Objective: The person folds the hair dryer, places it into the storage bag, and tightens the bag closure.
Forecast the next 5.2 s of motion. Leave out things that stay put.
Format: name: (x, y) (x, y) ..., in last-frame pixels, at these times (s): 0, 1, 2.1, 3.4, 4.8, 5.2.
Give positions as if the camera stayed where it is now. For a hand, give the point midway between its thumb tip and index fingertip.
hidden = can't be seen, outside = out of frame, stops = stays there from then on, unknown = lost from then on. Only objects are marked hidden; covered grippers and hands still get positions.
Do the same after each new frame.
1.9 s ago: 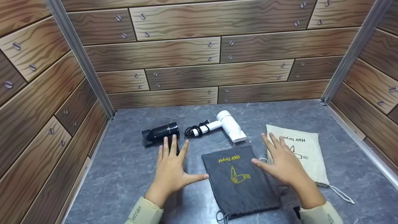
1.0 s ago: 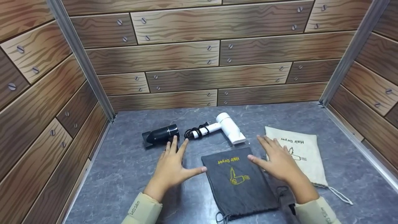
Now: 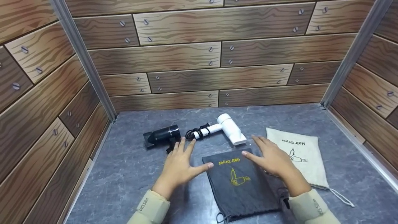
right hand: (253, 145) (254, 141) (254, 141) (255, 137) (249, 133) (248, 132)

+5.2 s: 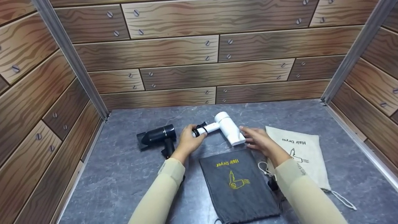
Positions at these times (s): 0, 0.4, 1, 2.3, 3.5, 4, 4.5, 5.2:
white folding hair dryer: (223, 127) (224, 127) (223, 127) (224, 128) (230, 131) (232, 138) (235, 138) (234, 132)
left hand: (207, 132) (206, 132) (206, 129) (207, 140) (210, 141) (211, 147) (214, 146) (224, 140)
right hand: (247, 132) (245, 131) (244, 130) (239, 130) (246, 134) (246, 143) (249, 141) (246, 137)

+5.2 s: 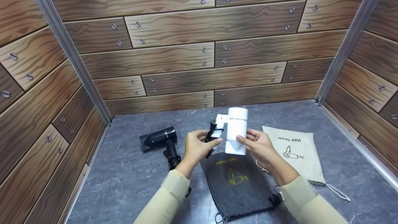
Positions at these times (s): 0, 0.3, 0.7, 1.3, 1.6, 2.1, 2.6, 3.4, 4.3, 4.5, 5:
white folding hair dryer: (231, 130) (231, 130) (236, 135) (246, 148) (249, 150) (254, 151) (254, 152) (254, 152) (251, 178) (252, 180) (248, 186)
dark gray drawstring bag: (238, 182) (238, 182) (238, 182) (238, 182) (238, 182) (238, 182) (237, 182) (233, 175) (225, 164) (224, 165) (230, 155)
left hand: (222, 138) (226, 138) (231, 147) (238, 159) (239, 166) (244, 188) (249, 213) (238, 175) (232, 155) (231, 154) (229, 152)
right hand: (242, 136) (243, 136) (248, 139) (256, 150) (259, 153) (264, 153) (264, 153) (265, 152) (260, 171) (260, 173) (256, 180)

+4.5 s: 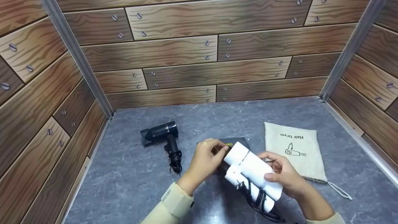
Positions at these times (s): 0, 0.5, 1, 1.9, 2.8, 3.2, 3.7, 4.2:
white folding hair dryer: (253, 177) (249, 182) (249, 177) (254, 169) (252, 167) (251, 167) (248, 167) (244, 166)
dark gray drawstring bag: (225, 161) (231, 151) (227, 148) (230, 151) (228, 157) stops
left hand: (232, 150) (230, 148) (232, 151) (238, 156) (241, 159) (243, 161) (239, 159) (236, 155)
right hand: (262, 170) (257, 176) (258, 172) (264, 159) (260, 159) (260, 159) (259, 160) (259, 163)

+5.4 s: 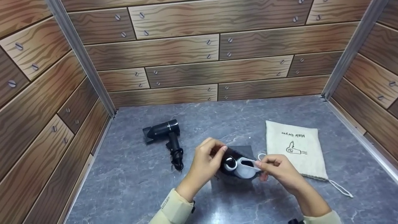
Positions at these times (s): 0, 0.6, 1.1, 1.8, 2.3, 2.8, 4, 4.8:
dark gray drawstring bag: (237, 163) (239, 165) (240, 170) (240, 170) (241, 172) (244, 173) (240, 158) (237, 157)
left hand: (231, 150) (230, 147) (227, 150) (222, 165) (222, 161) (224, 158) (215, 172) (225, 181)
right hand: (262, 169) (267, 167) (271, 163) (270, 168) (271, 172) (272, 183) (260, 185) (261, 172)

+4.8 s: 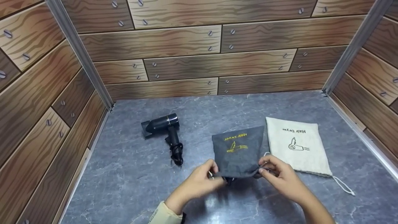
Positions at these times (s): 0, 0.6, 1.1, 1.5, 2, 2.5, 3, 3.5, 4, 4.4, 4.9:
left hand: (226, 177) (221, 178) (218, 178) (208, 186) (192, 170) (180, 168) (184, 169) (183, 167) (177, 161) stops
right hand: (263, 168) (265, 172) (265, 176) (274, 175) (294, 168) (304, 171) (292, 170) (279, 163) (266, 152) (253, 150) (245, 150)

